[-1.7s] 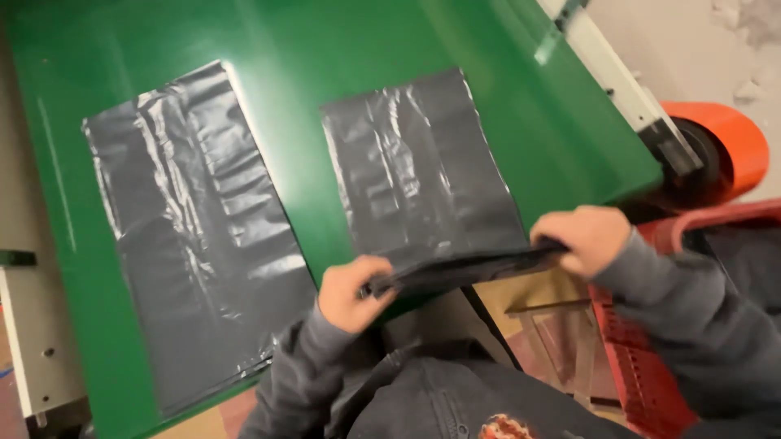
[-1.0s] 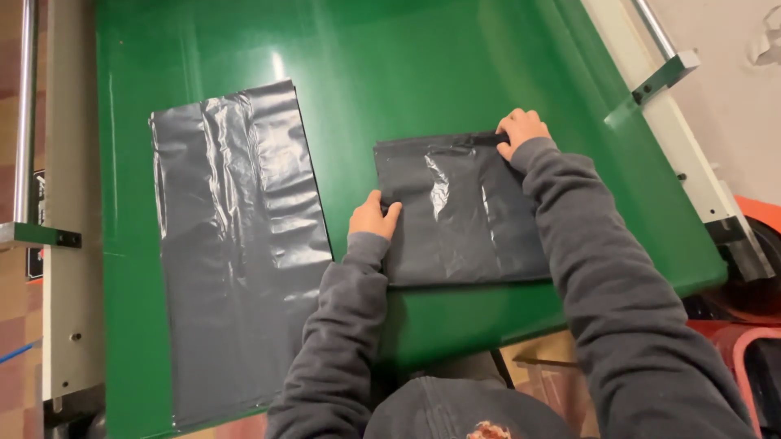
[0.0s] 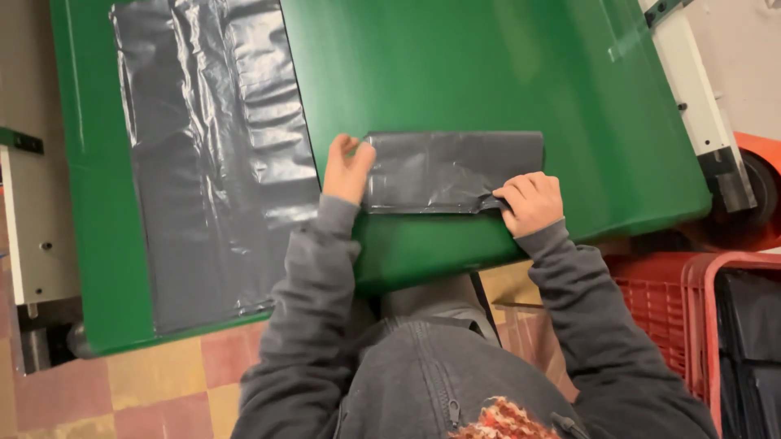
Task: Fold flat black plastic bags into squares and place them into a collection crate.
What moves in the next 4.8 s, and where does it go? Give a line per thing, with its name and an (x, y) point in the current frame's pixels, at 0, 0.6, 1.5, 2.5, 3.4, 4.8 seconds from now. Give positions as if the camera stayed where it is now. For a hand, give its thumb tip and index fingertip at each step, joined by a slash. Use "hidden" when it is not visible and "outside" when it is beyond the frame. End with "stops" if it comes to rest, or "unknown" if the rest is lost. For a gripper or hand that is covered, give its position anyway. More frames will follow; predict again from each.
black plastic bag: (454, 172) (477, 199) (520, 160) (514, 171) stops
black plastic bag: (220, 152) (220, 152) (220, 152) (301, 199) (347, 148) (369, 176)
left hand: (370, 153)/(360, 137) (451, 200)/(448, 210) (446, 166)/(436, 145) (226, 352)/(221, 332) (242, 91)/(220, 82) (310, 168)/(334, 192)
right hand: (506, 203)/(500, 194) (469, 262)/(446, 247) (456, 182)/(458, 146) (399, 286)/(391, 278) (368, 76)/(371, 54) (374, 225)/(371, 221)

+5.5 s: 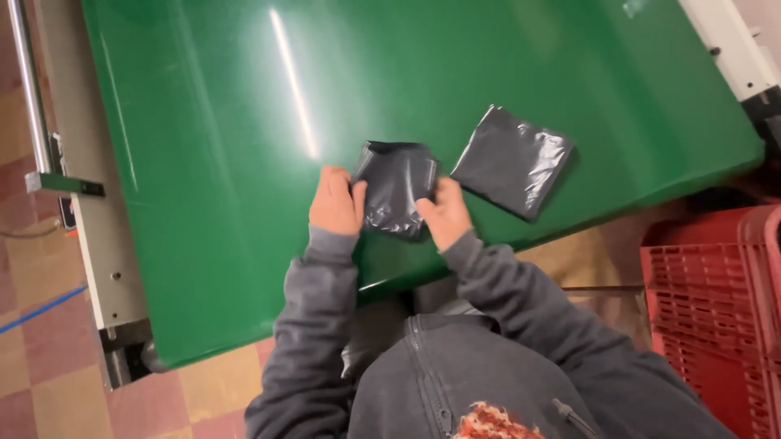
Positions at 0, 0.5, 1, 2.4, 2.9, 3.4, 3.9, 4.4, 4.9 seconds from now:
black plastic bag: (512, 162) (525, 165) (536, 178) (753, 219) hidden hidden hidden hidden hidden
black plastic bag: (395, 189) (530, 154) (540, 173) (769, 211) hidden hidden hidden hidden hidden
black plastic bag: hidden hidden hidden outside (537, 71) (503, 112) (480, 155) (466, 136) (460, 137)
left hand: (362, 178)/(346, 177) (506, 130)/(475, 130) (560, 166)/(545, 154) (525, 230)/(523, 212) (524, 251)/(531, 199) (498, 253)/(496, 242) (388, 134)/(384, 134) (402, 139)/(385, 137) (397, 122)/(425, 124)
right hand: (425, 201)/(433, 174) (555, 144)/(599, 108) (580, 162)/(588, 114) (704, 229)/(712, 205) (757, 178)/(759, 159) (630, 226)/(614, 200) (518, 78)/(521, 63) (483, 72)/(481, 37) (490, 72)/(487, 58)

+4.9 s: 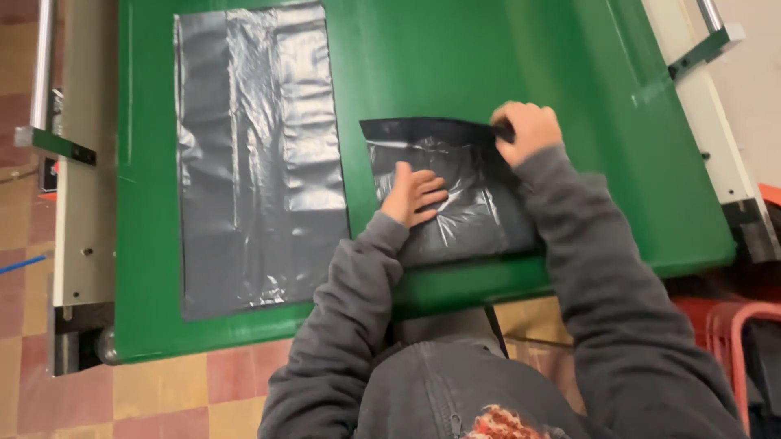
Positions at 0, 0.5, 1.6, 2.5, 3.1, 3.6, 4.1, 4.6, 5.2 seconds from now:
black plastic bag: (458, 193) (450, 231) (481, 259) (525, 230) stops
black plastic bag: (260, 159) (260, 159) (260, 159) (260, 159) (248, 194) (329, 221) (330, 185) (323, 205) (324, 203)
left hand: (402, 166)/(427, 172) (391, 262)/(370, 226) (460, 230)/(460, 244) (395, 294)/(357, 255) (279, 348)/(268, 337) (203, 293)/(199, 282) (200, 143)/(177, 137) (165, 195)/(229, 188) (259, 290)/(255, 280)
right hand: (499, 140)/(500, 128) (514, 264)/(503, 251) (433, 328)/(419, 295) (458, 308)/(460, 280) (303, 327)/(290, 311) (395, 243)/(399, 228) (322, 129)/(323, 91) (339, 177)/(334, 166) (306, 289)/(283, 267)

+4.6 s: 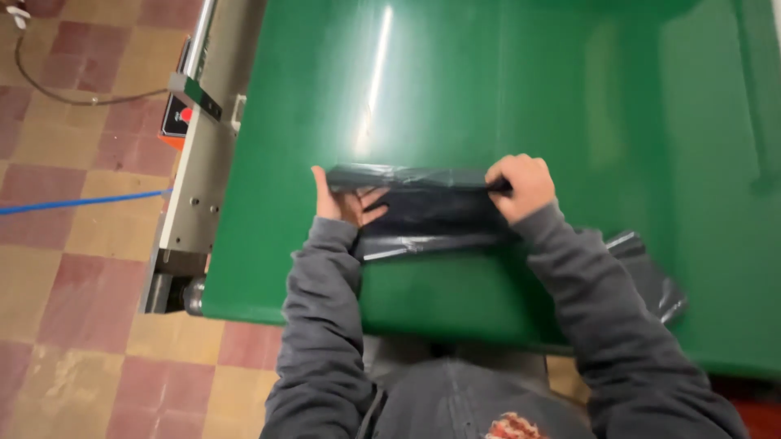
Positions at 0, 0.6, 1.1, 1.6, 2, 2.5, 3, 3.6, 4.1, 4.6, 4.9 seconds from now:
black plastic bag: (644, 276) (644, 276) (644, 276) (644, 276) (639, 281) (635, 303) outside outside hidden hidden hidden
black plastic bag: (425, 210) (437, 213) (460, 225) (555, 252) (659, 277) (650, 303) outside outside hidden hidden hidden
black plastic bag: hidden hidden hidden hidden hidden hidden hidden outside (742, 229) (736, 258) (675, 297)
left hand: (320, 169)/(366, 175) (384, 276)/(383, 266) (438, 212)/(429, 214) (576, 253)/(568, 243) (682, 257)/(650, 243) (726, 311)/(733, 298) (770, 367)/outside (690, 351)/(713, 339) (627, 375)/(646, 338) (645, 366)/(651, 363) (632, 412)/(634, 400)
right hand: (490, 190)/(491, 180) (439, 287)/(425, 261) (501, 245)/(491, 240) (613, 277)/(659, 259) (744, 294)/outside (749, 321)/outside outside outside outside outside outside/(777, 422)

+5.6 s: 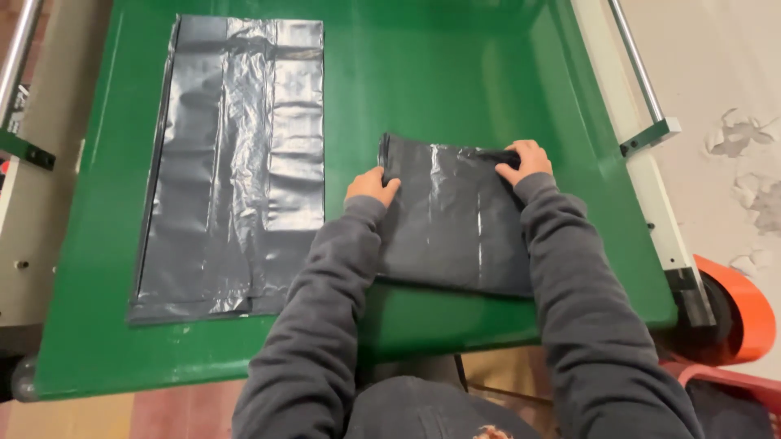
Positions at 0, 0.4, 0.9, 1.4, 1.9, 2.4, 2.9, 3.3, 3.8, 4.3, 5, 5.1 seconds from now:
black plastic bag: (454, 217) (455, 215) (434, 260) (434, 268) (468, 301) (484, 286) stops
black plastic bag: (238, 165) (238, 165) (238, 165) (238, 165) (238, 165) (238, 165) (238, 165) (206, 174) (214, 218) (308, 220) (308, 201) (301, 193)
left hand: (399, 180)/(383, 180) (438, 207)/(424, 191) (332, 202)/(378, 212) (369, 304)/(376, 292) (454, 289)/(450, 302) (451, 256)/(431, 256) (435, 280)/(416, 264) (280, 344)/(243, 287) (202, 379)/(200, 356) (196, 191)/(189, 178) (249, 170)/(263, 176) (213, 168)/(262, 179)
right hand: (498, 166)/(510, 149) (488, 169)/(496, 153) (494, 297)/(486, 289) (487, 303)/(481, 294) (454, 351)/(442, 336) (509, 303)/(501, 284) (514, 307)/(540, 288) (324, 292)/(309, 255) (323, 331)/(313, 327) (376, 171)/(381, 163) (329, 146)/(333, 128) (326, 149)/(328, 132)

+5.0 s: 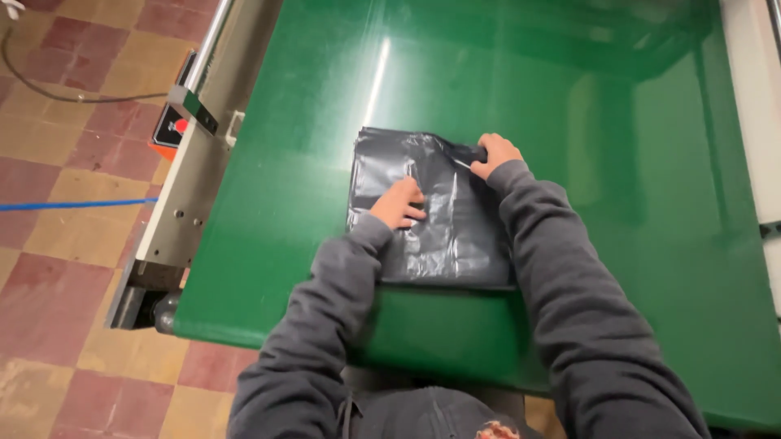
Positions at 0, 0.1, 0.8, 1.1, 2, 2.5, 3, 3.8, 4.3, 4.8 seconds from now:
black plastic bag: (613, 347) (613, 347) (613, 347) (613, 347) (654, 337) (637, 341) outside outside hidden hidden
black plastic bag: (433, 210) (431, 203) (436, 261) (461, 285) (677, 335) (656, 343) outside outside hidden hidden
black plastic bag: hidden hidden hidden hidden hidden hidden hidden (773, 180) (773, 180) (662, 309)
left hand: (407, 177)/(409, 181) (376, 168)/(405, 183) (375, 306)/(372, 299) (425, 275)/(432, 288) (645, 301)/(623, 288) (634, 311)/(628, 294) (698, 428)/(744, 422) (615, 370)/(628, 364) (573, 398)/(602, 365) (576, 408)/(607, 406)
right hand: (474, 165)/(481, 149) (478, 171)/(484, 155) (403, 327)/(395, 292) (455, 335)/(449, 325) (712, 348)/(760, 348) (694, 344)/(742, 317) outside outside outside outside/(719, 436)

